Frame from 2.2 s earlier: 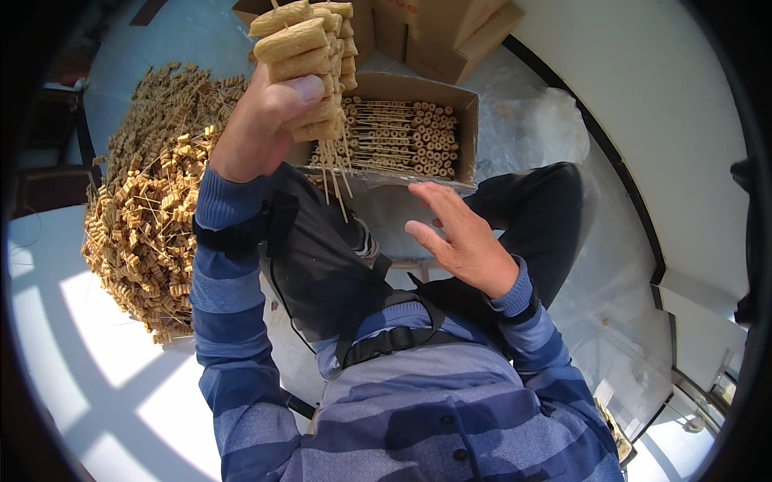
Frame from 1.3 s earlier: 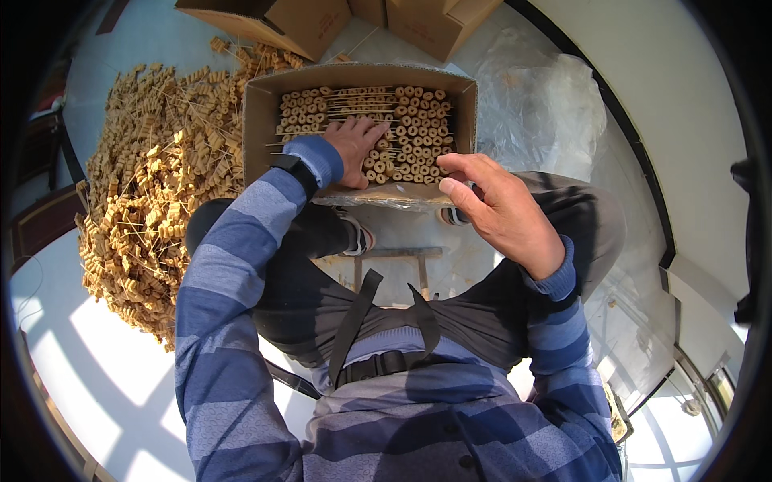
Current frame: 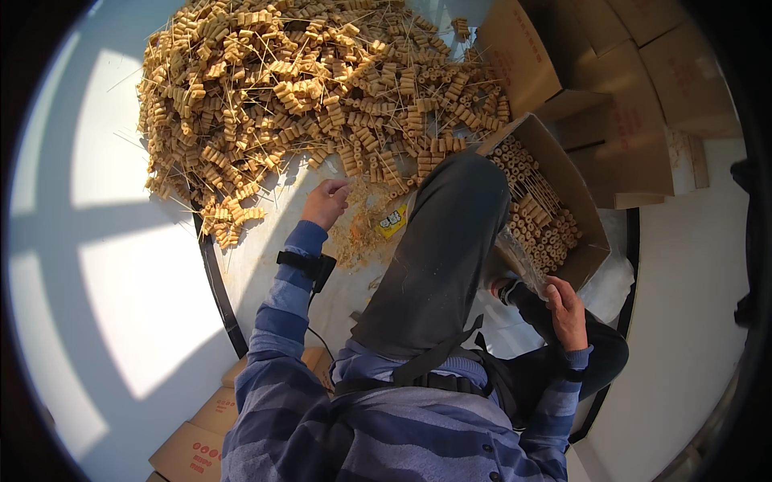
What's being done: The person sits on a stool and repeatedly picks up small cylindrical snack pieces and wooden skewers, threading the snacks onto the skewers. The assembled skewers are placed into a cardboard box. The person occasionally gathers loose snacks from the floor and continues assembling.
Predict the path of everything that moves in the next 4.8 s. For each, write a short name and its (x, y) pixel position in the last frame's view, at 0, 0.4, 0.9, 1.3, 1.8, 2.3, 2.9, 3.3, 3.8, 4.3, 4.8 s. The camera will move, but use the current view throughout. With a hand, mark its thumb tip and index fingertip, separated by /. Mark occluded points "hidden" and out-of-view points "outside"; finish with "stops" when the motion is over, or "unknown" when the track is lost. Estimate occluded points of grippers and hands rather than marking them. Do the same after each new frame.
bundle of snack skewers: hidden hidden (407, 117) (409, 90) (426, 106) (416, 78) (371, 68) (360, 76) outside (537, 114) (546, 178)
left hand: (349, 181)/(345, 176) (396, 112)/(387, 104) (394, 132)/(391, 130) (414, 112)/(410, 112) (442, 139)/(425, 145) (414, 108)/(407, 117) (355, 63)/(352, 71) (344, 74)/(341, 83) (392, 121)/(383, 125) (441, 209)/(432, 200) (447, 236)/(436, 214)
right hand: (550, 286)/(548, 280) (540, 281)/(536, 277) (545, 276)/(537, 275) (545, 275)/(536, 275) (542, 276)/(533, 278) (537, 275)/(534, 274) (534, 285)/(531, 279) (535, 287)/(532, 279) (595, 238)/(529, 218) (486, 234)/(420, 254) (500, 260)/(454, 227)

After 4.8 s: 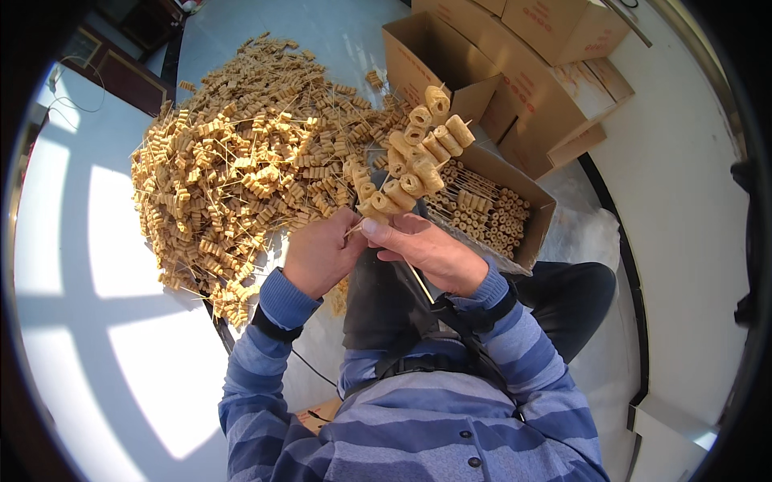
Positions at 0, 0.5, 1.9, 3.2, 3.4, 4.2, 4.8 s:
bundle of snack skewers: (413, 163) (449, 195) (449, 235) (411, 286) (398, 278) (382, 256) (410, 224)
left hand: (365, 234)/(357, 224) (374, 238)/(377, 214) (361, 250)/(374, 206) (371, 298)/(409, 253) (372, 292)/(407, 245) (362, 255)/(392, 224) (387, 257)/(406, 210)
right hand: (377, 223)/(360, 223) (374, 232)/(366, 217) (429, 282)/(419, 288) (421, 309)/(421, 283) (434, 293)/(424, 274) (508, 235)/(485, 238) (435, 282)/(438, 279)

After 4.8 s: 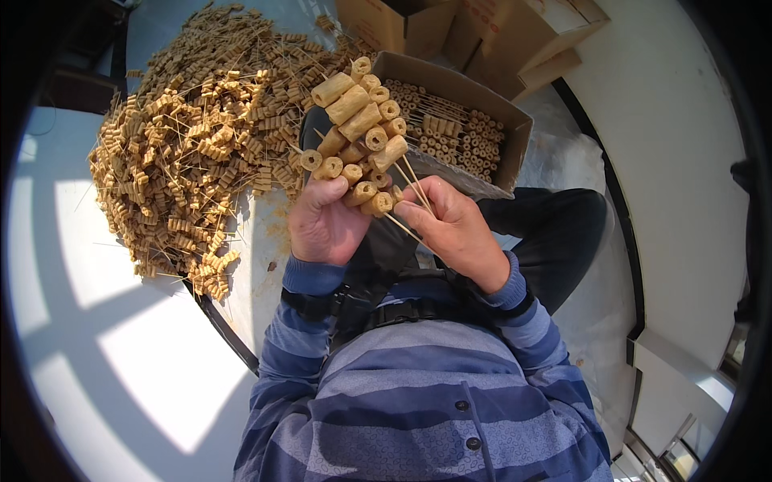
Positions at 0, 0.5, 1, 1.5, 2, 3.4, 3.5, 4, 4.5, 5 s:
bundle of snack skewers: (359, 145) (347, 162) (349, 152) (351, 162) (354, 162) (351, 164) (349, 168) (365, 169) stops
left hand: (334, 182)/(354, 130) (314, 191)/(337, 133) (307, 175)/(333, 124) (309, 168)/(342, 130) (322, 175)/(345, 134) (310, 173)/(351, 125) (309, 175)/(352, 122) (332, 186)/(365, 139) (333, 178)/(356, 133) (327, 174)/(374, 131)
right hand: (399, 208)/(404, 205) (429, 189)/(415, 200) (427, 203)/(418, 198) (413, 222)/(398, 220) (434, 193)/(414, 203) (416, 217)/(408, 212) (415, 219)/(404, 220) (417, 212)/(400, 210) (418, 208)/(414, 189) (410, 218)/(405, 201)

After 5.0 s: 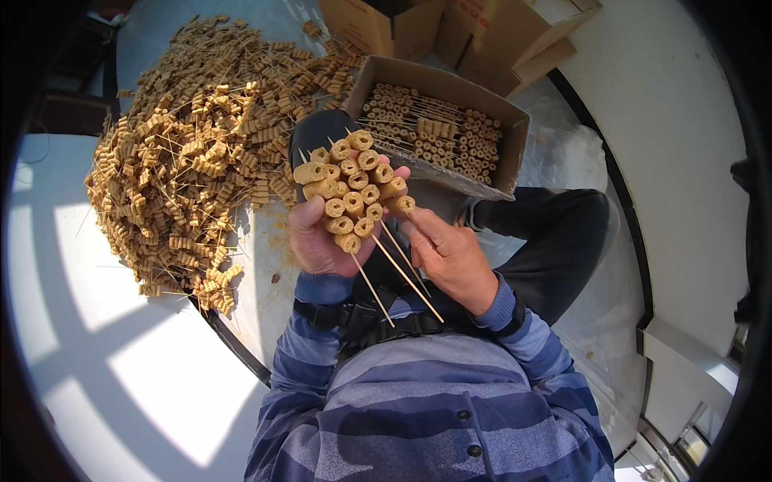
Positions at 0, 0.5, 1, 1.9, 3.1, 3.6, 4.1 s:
bundle of snack skewers: (352, 189) (358, 191) (368, 183) (352, 177) (446, 112) (446, 120) (443, 122)
left hand: (315, 198)/(363, 145) (331, 208)/(371, 153) (336, 194)/(380, 152) (325, 198)/(347, 144) (433, 126)/(451, 91) (431, 129)/(453, 102) (433, 138)/(446, 106)
right hand: (406, 233)/(400, 215) (428, 196)/(436, 147) (353, 246)/(405, 129) (408, 182)/(406, 131) (446, 152)/(442, 151) (445, 153)/(441, 148) (457, 130)/(467, 123)

